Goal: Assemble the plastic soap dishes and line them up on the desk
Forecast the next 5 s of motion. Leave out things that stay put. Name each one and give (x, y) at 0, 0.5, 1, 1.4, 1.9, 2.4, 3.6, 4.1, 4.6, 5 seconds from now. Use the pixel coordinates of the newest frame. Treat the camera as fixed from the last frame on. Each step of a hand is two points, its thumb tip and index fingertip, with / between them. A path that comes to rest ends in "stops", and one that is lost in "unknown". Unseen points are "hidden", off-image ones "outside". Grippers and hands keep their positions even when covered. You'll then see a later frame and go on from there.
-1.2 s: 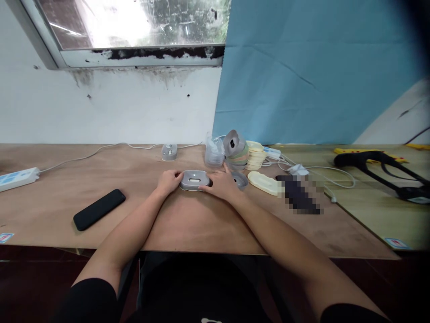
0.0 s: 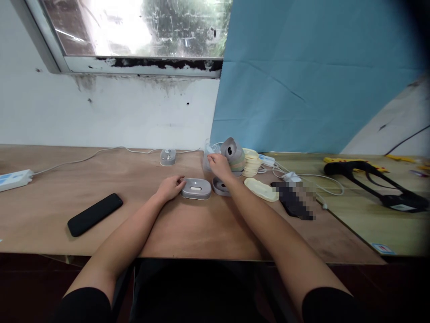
grey soap dish body: (196, 188) (196, 188) (196, 188) (194, 189) (195, 188) (195, 189) (168, 158) (168, 155) (168, 153) (168, 151)
clear plastic lid: (210, 151) (203, 144) (196, 174) (195, 178) (194, 183) (195, 184) (167, 153) (168, 151) (168, 149) (168, 148)
left hand: (185, 182)/(185, 178) (186, 180)/(184, 172) (186, 177)/(181, 164) (185, 177)/(181, 166) (187, 180)/(184, 176) (189, 182)/(182, 182) (163, 154)/(158, 155) unknown
right hand: (210, 157)/(205, 158) (209, 159)/(211, 150) (210, 174)/(209, 166) (200, 189)/(205, 167) (201, 193)/(201, 175) (203, 199)/(201, 176) (203, 185)/(206, 163) (203, 186)/(203, 168) (203, 185)/(203, 167) (207, 179)/(209, 174)

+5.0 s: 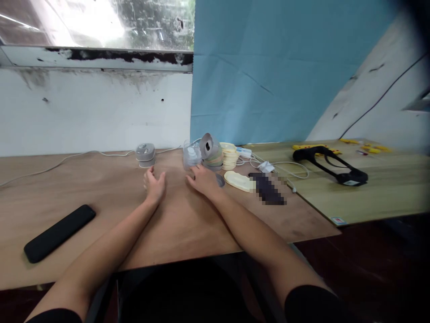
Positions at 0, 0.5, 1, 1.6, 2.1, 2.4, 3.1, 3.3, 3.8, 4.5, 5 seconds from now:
grey soap dish body: (219, 180) (195, 179) (196, 181) (173, 176) (172, 171) stops
cream soap dish base: (240, 181) (240, 181) (240, 181) (233, 181) (219, 189) (209, 196) (181, 181) (176, 177) (179, 186) (179, 190) (178, 192)
left hand: (162, 172)/(153, 167) (177, 185)/(177, 179) (187, 197)/(189, 182) (169, 182)/(166, 179) (170, 180)/(163, 169) (176, 185)/(173, 172) (176, 185)/(173, 173) (167, 175)/(168, 180) (167, 179)/(168, 178) (171, 185)/(171, 183) (169, 181)/(167, 174)
right hand: (187, 178)/(190, 172) (182, 184)/(180, 174) (213, 159)/(213, 166) (228, 175)/(230, 172) (207, 181)/(214, 181) (201, 184)/(209, 184) (191, 178)/(188, 179) (193, 174)/(190, 176) (190, 178)/(196, 185) (202, 164)/(202, 166) (208, 161)/(211, 149)

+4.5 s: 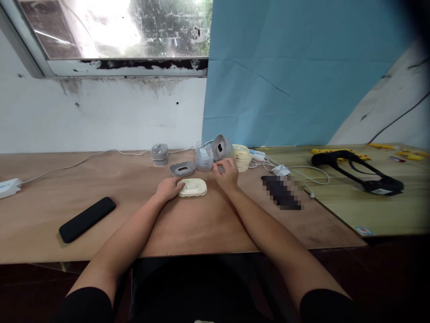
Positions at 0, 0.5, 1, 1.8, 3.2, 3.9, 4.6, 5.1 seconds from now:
grey soap dish body: (183, 168) (183, 168) (183, 164) (192, 178) (192, 186) stops
clear plastic lid: hidden hidden hidden hidden (204, 155) (203, 154) (191, 164) (191, 174)
left hand: (184, 184)/(183, 181) (182, 179)/(180, 173) (175, 173)/(175, 172) (180, 174)/(180, 171) (182, 174)/(181, 175) (201, 157)/(200, 155) (180, 167)/(181, 167) (179, 174)/(181, 181)
right hand: (215, 165)/(215, 166) (220, 162)/(223, 150) (203, 176)/(198, 168) (203, 171)/(203, 168) (200, 178)/(201, 179) (211, 168)/(214, 157) (204, 173)/(209, 158) (206, 168)/(206, 167)

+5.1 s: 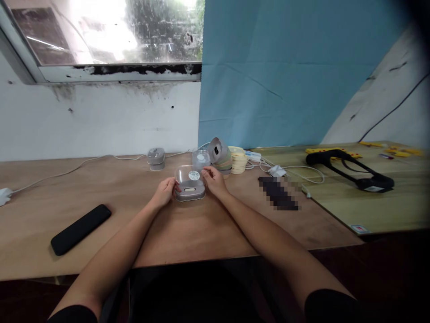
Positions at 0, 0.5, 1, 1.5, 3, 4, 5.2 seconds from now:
grey soap dish body: (189, 190) (189, 190) (189, 190) (189, 189) (171, 166) (172, 162) (172, 162)
clear plastic lid: (188, 178) (189, 184) (189, 185) (189, 184) (171, 162) (172, 158) (172, 158)
left hand: (176, 177)/(178, 185) (177, 181)/(174, 194) (178, 183)/(175, 193) (178, 182)/(175, 190) (171, 174)/(171, 167) (180, 182)/(176, 175) (180, 187)/(177, 179)
right hand: (203, 170)/(203, 169) (200, 176)/(199, 179) (198, 177)/(198, 181) (196, 179)/(197, 182) (197, 180)/(198, 177) (204, 173)/(203, 171) (247, 158)/(251, 151)

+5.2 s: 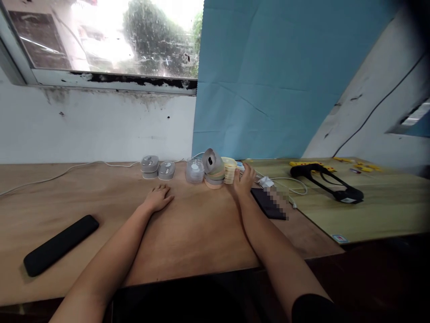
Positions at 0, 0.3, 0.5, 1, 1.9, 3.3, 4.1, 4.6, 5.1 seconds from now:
cream soap dish base: (229, 161) (227, 162) (228, 161) (227, 162) (231, 159) (236, 159) (234, 155) (181, 186) (180, 193)
left hand: (173, 196)/(170, 188) (172, 196)/(170, 188) (173, 196)/(169, 187) (172, 196)/(169, 188) (172, 196)/(169, 188) (172, 196)/(169, 188) (173, 195)/(170, 187) (175, 191)/(166, 172) (171, 188)/(170, 193)
right hand: (238, 169)/(242, 162) (229, 169)/(230, 161) (230, 169)/(231, 162) (229, 172)/(231, 162) (234, 167)/(238, 168) (241, 166)/(245, 167) (241, 163)/(244, 162) (192, 187)/(194, 183) (207, 175)/(208, 166)

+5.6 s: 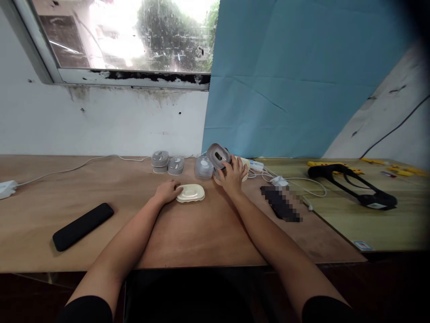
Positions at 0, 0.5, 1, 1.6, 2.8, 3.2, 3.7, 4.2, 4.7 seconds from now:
grey soap dish body: (218, 156) (218, 151) (189, 181) (190, 183) (192, 189) stops
left hand: (182, 188)/(181, 186) (182, 188)/(181, 186) (181, 184)/(178, 169) (180, 181)/(180, 173) (179, 186)/(183, 181) stops
right hand: (220, 170)/(221, 165) (221, 168)/(223, 167) (208, 180)/(205, 186) (203, 177)/(202, 175) (202, 179)/(204, 189) (201, 181)/(201, 188) (200, 182)/(200, 177) (207, 173)/(205, 168) (207, 173)/(208, 170)

